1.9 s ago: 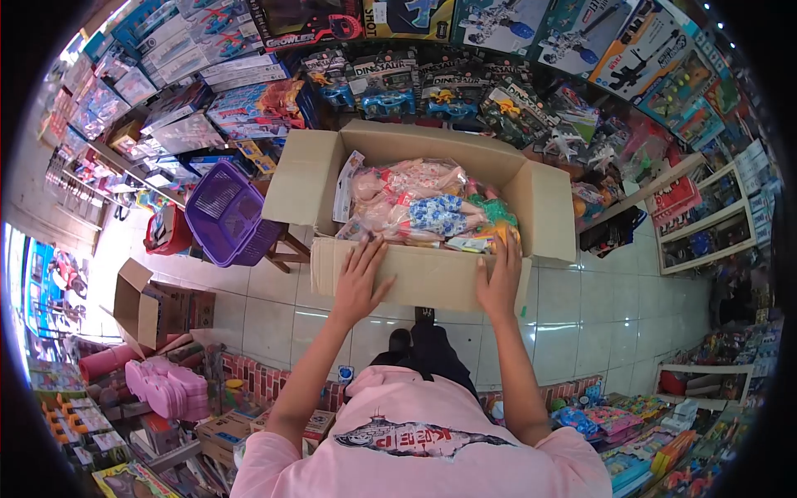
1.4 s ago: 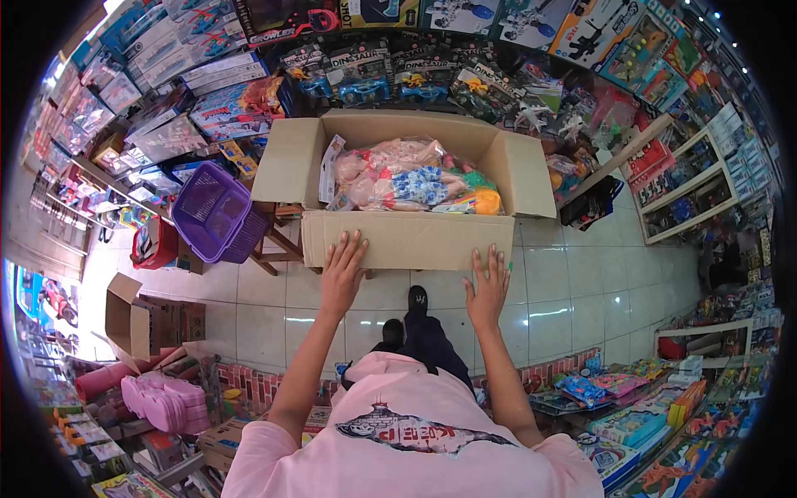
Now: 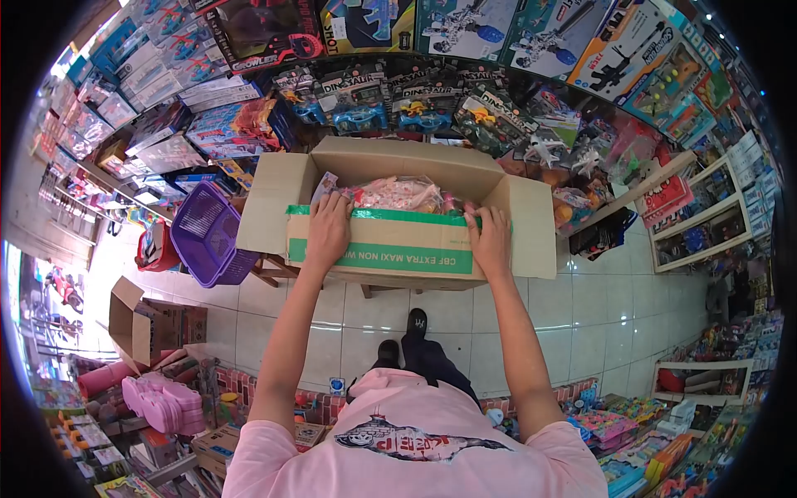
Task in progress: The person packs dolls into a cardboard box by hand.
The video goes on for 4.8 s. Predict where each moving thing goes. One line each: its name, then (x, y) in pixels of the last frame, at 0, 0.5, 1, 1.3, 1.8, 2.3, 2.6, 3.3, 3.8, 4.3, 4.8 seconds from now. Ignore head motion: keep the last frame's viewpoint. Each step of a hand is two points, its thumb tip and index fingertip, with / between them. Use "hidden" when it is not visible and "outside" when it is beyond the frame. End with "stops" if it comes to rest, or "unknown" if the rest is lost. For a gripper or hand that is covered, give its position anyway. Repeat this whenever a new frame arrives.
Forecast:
cardboard box with green tape: (401, 214) (405, 207) (409, 203) (406, 206) (404, 203) (389, 205) (378, 205) (351, 199) (351, 184) (384, 197) (392, 199)
left hand: (352, 207)/(348, 207) (356, 209)/(354, 208) (352, 201)/(350, 195) (436, 242)/(439, 215) (480, 249)/(486, 219) (453, 266)/(467, 235) (442, 271)/(451, 246) (272, 263)/(264, 259) (266, 208)/(261, 204) (321, 143)/(315, 143) (312, 152)/(313, 157)
right hand: (470, 217)/(478, 213) (464, 224)/(473, 224) (497, 213)/(505, 204) (554, 246)/(561, 246) (517, 239)/(511, 223) (481, 248)/(483, 228) (471, 246)/(471, 226) (336, 237)/(333, 215) (471, 175)/(474, 161) (493, 174)/(510, 164) (481, 172)/(489, 167)

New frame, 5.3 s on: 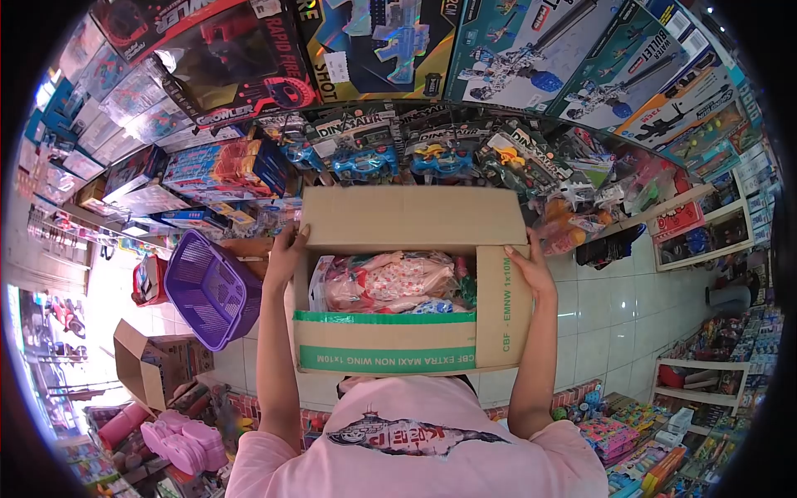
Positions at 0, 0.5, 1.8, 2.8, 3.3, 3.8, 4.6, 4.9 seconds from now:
cardboard box with green tape: (406, 281) (396, 303) (387, 325) (389, 325) (379, 335) (372, 343) (373, 347) (384, 344)
left hand: (307, 231)/(307, 231) (291, 259)/(300, 244) (330, 373)/(307, 317) (333, 312)/(310, 260) (286, 286)/(279, 244) (287, 274)/(282, 237) (327, 271)/(316, 228) (326, 286)/(327, 253)
right hand: (506, 248)/(516, 230) (541, 264)/(532, 250) (406, 316)/(410, 289) (382, 333)/(397, 329) (368, 375)/(388, 371) (334, 389)/(345, 386) (335, 398)/(350, 402) (346, 365)/(360, 365)

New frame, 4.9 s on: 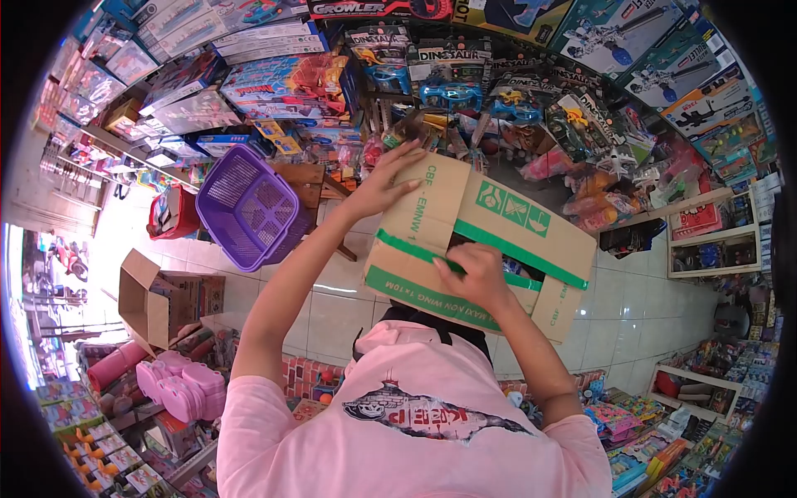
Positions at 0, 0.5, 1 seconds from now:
cardboard box with green tape: (478, 247) (477, 231) (475, 226)
left hand: (420, 185)/(426, 154) (397, 166)/(404, 143) (390, 163)/(389, 140)
right hand: (439, 265)/(453, 266) (483, 218)/(495, 208) (586, 228)/(578, 230)

